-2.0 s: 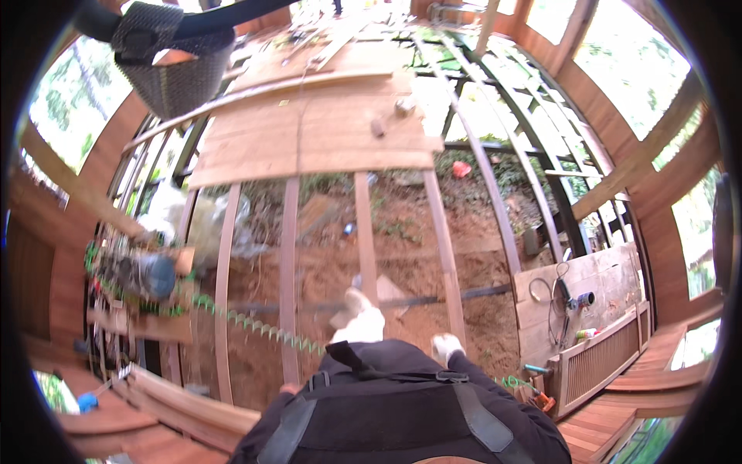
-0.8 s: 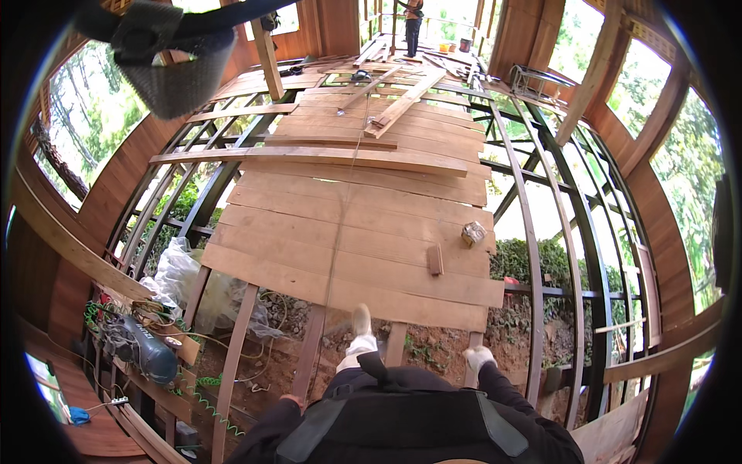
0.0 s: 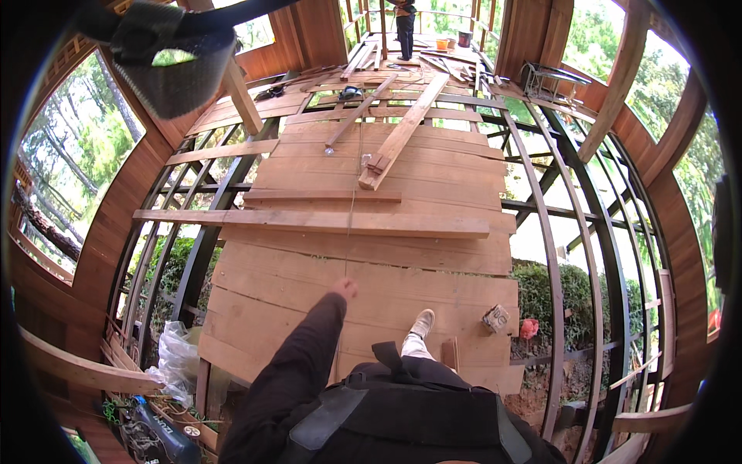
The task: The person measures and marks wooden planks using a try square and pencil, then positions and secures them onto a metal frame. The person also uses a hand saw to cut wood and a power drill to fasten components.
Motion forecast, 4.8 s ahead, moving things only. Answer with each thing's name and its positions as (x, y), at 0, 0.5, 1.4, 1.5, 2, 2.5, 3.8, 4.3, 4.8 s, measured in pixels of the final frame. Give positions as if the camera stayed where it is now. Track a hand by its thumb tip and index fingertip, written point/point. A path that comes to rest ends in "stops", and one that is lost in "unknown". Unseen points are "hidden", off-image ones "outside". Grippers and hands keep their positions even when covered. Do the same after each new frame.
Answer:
left hand: (354, 284)/(354, 287) (363, 309)/(366, 314) (386, 198)/(388, 202) (394, 192)/(395, 197) (395, 148)/(396, 152) (387, 111)/(387, 115) (399, 81)/(400, 83) (398, 61)/(398, 64) (421, 56)/(421, 59)
right hand: (468, 386)/(466, 387) (511, 280)/(514, 286) (492, 226)/(494, 235) (490, 195)/(493, 202) (484, 111)/(484, 115) (486, 115)/(487, 119) (458, 73)/(459, 76) (454, 68)/(456, 72) (466, 62)/(464, 63)

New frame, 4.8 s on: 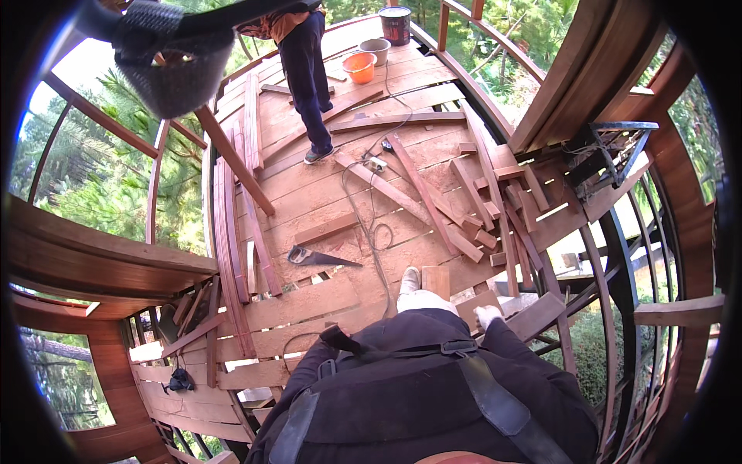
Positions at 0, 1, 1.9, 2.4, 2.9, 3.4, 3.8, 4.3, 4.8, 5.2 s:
left hand: (339, 324)/(342, 325) (328, 156)/(331, 159) (348, 117)/(347, 122) (368, 131)/(368, 137) (378, 51)/(378, 55) (409, 39)/(409, 41) (405, 32)/(405, 33) stops
right hand: (475, 309)/(472, 316) (473, 198)/(469, 205) (462, 104)/(462, 107) (447, 81)/(449, 87) (410, 38)/(416, 42) (394, 51)/(396, 54) (381, 58)/(377, 58) (380, 60)/(377, 61) (373, 51)/(371, 53) (379, 43)/(377, 46)

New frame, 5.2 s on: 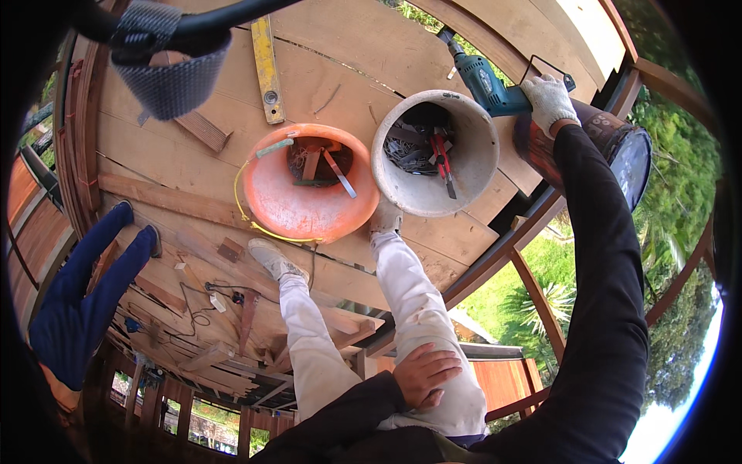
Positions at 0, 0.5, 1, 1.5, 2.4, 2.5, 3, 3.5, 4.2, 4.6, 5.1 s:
teal corded power drill: (487, 87) (529, 126) (479, 256) (329, 393) (288, 442) (279, 447) (227, 448) (245, 455) (268, 447) (273, 444) (278, 434)
left hand: (438, 390)/(460, 368) (429, 387)/(448, 366) (423, 385)/(437, 368) (314, 323)/(355, 326) (261, 405)/(281, 397) (264, 407)/(281, 398) (242, 407)/(252, 399) (252, 412)/(260, 397) (245, 408)/(268, 384) (244, 406)/(271, 381) (245, 397)/(269, 390)
right hand: (536, 97)/(526, 88) (558, 148)/(559, 146) (521, 255)/(524, 250) (402, 402)/(396, 383) (426, 366)/(444, 361) (438, 366)/(454, 363) (287, 394)/(301, 392) (254, 430)/(253, 422) (286, 427)/(288, 423) (282, 428)/(286, 424) (293, 380)/(294, 371)

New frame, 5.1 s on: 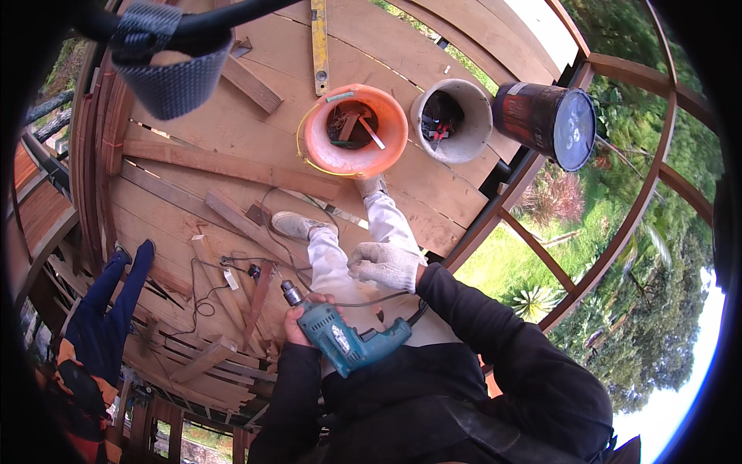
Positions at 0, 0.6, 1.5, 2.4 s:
teal corded power drill: (336, 339) (328, 339) (321, 338) (317, 335)
red-handled hand tool: (438, 133) (438, 133) (468, 136) (449, 123)
right hand: (354, 272)/(351, 269) (407, 217)/(406, 217) (464, 148)/(467, 148) (462, 136)/(460, 137)

